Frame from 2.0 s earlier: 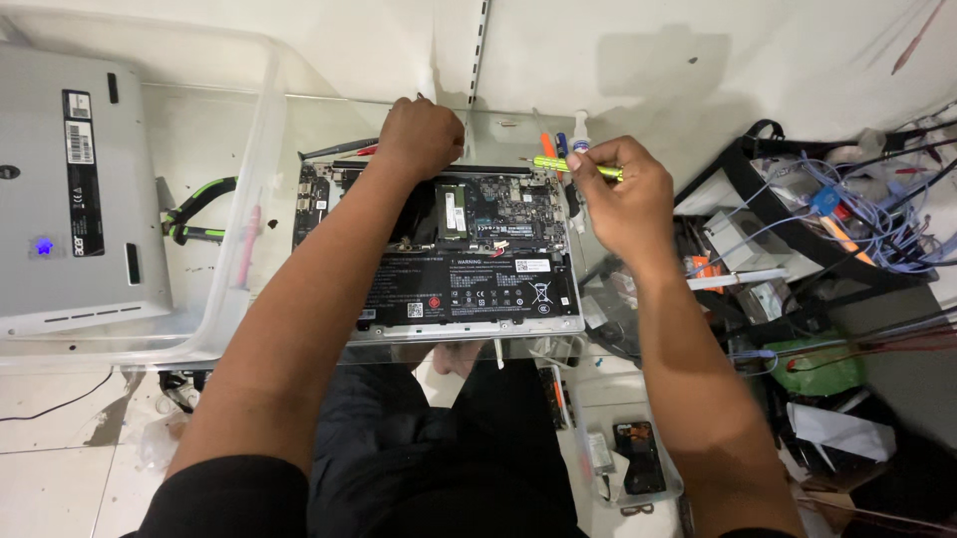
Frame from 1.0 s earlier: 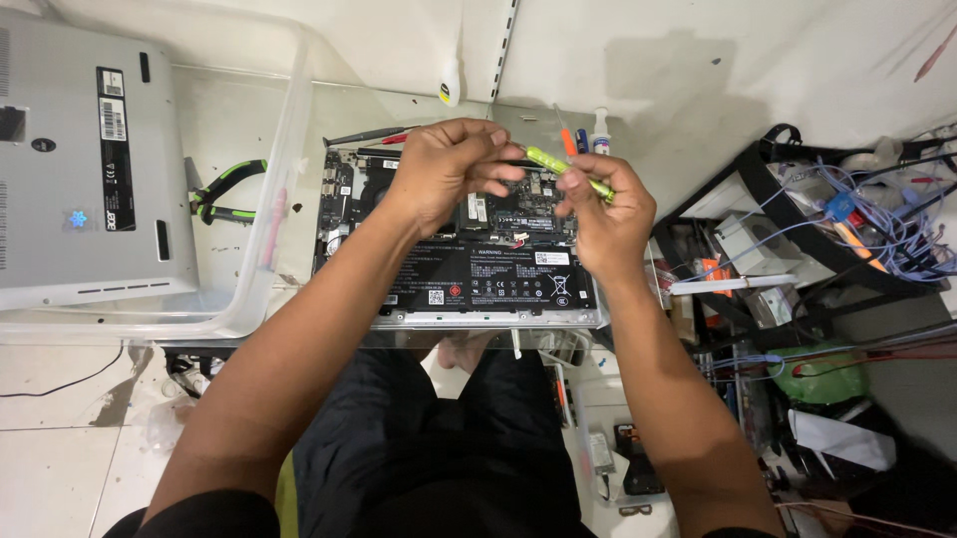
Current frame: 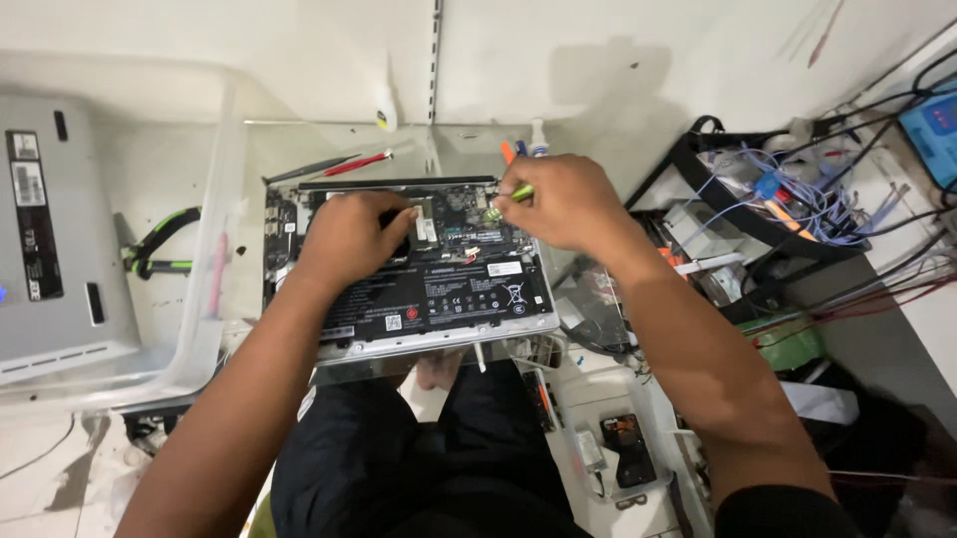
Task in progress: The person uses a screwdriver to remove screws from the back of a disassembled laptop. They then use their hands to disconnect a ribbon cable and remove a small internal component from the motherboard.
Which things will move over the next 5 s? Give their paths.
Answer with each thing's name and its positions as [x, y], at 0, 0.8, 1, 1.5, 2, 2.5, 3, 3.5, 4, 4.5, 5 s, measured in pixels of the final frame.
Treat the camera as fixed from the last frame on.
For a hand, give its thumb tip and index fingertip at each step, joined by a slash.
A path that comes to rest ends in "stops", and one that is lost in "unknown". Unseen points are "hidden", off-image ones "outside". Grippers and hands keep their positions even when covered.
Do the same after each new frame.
yellow-green precision screwdriver: [516, 197] [506, 194] [501, 195] [476, 204] [474, 206] [477, 205] [474, 206] [473, 208] [478, 127] [473, 152] [474, 163]
left hand: [412, 216]/[410, 213] [411, 215]/[409, 211] [412, 217]/[408, 211] [411, 218]/[409, 211] [409, 216]/[405, 212] [410, 217]/[406, 214] [399, 205]/[402, 199] [344, 222]/[349, 215] [378, 242]/[354, 207] [392, 238]/[361, 199] [393, 239]/[357, 195]
right hand: [501, 203]/[507, 190] [492, 202]/[498, 191] [491, 201]/[498, 192] [458, 200]/[486, 184] [467, 192]/[490, 181] [477, 201]/[489, 170] [475, 201]/[499, 193] [474, 202]/[499, 193] [485, 127]/[477, 120] [486, 157]/[473, 145] [486, 163]/[476, 158]

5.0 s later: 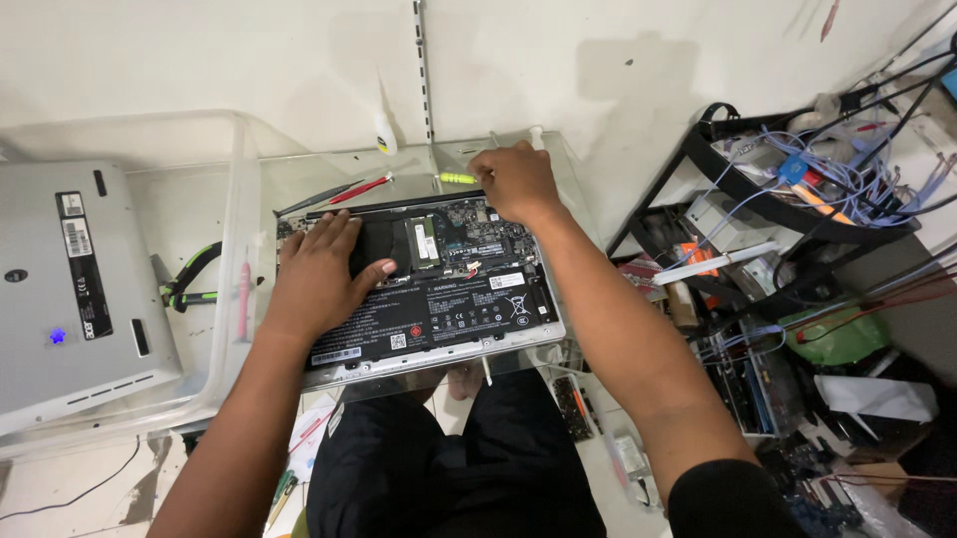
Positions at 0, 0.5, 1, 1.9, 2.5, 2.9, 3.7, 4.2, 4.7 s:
left hand: [392, 261]/[358, 221] [386, 257]/[352, 226] [389, 253]/[353, 218] [392, 241]/[370, 219] [465, 275]/[464, 262] [472, 278]/[472, 272] [469, 274]/[458, 284] [465, 276]/[466, 271] [464, 273]/[466, 265]
right hand: [484, 177]/[474, 174] [484, 171]/[483, 166] [512, 141]/[510, 148] [510, 146]/[515, 141] [534, 130]/[538, 130] [530, 128]/[529, 132] [525, 117]/[543, 135] [512, 242]/[501, 234] [493, 270]/[494, 252]

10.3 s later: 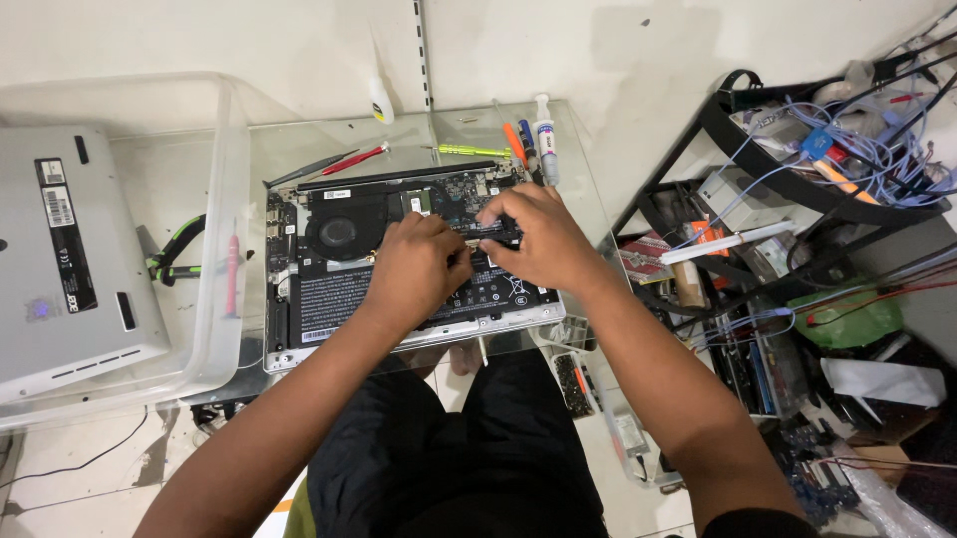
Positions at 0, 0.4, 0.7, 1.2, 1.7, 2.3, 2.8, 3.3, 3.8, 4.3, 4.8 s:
left hand: [463, 255]/[458, 255] [459, 244]/[459, 240] [467, 248]/[468, 238] [467, 248]/[466, 240] [468, 248]/[465, 243] [473, 251]/[466, 179] [472, 249]/[468, 169] [472, 250]/[465, 183] [468, 256]/[461, 188] stops

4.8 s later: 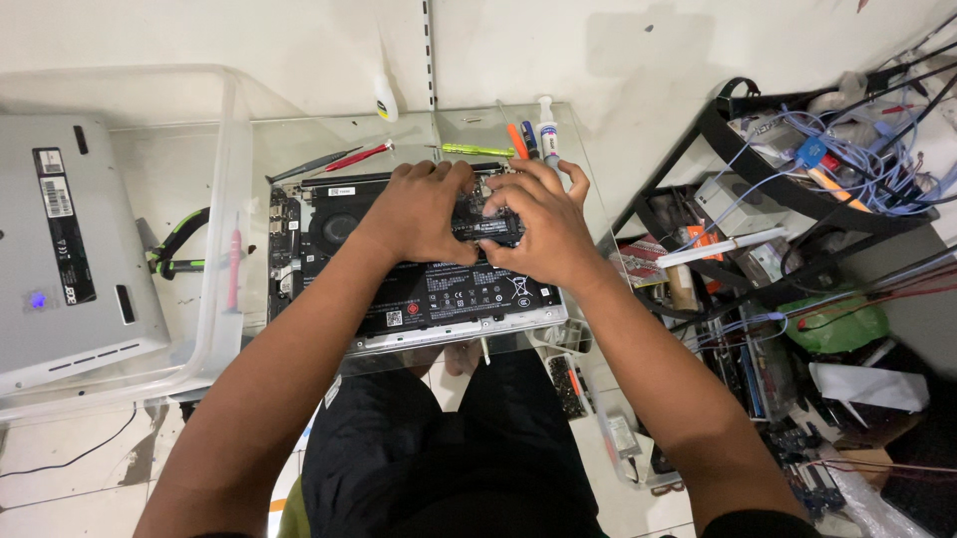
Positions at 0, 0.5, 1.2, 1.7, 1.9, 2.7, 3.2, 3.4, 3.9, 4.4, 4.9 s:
left hand: [473, 253]/[466, 191] [477, 251]/[460, 193] [450, 199]/[451, 167] [443, 196]/[442, 167] [446, 199]/[444, 167] [449, 198]/[443, 167] [443, 192]/[444, 173] [445, 193]/[442, 170] [446, 192]/[444, 169] [445, 195]/[444, 169] [466, 254]/[468, 167]
right hand: [484, 245]/[491, 214] [485, 240]/[488, 215] [481, 236]/[484, 226] [479, 243]/[481, 235] [478, 243]/[479, 234] [479, 243]/[480, 231] [480, 243]/[480, 230] [482, 243]/[484, 227] [476, 240]/[478, 224] [477, 241]/[477, 222] [487, 237]/[491, 220]

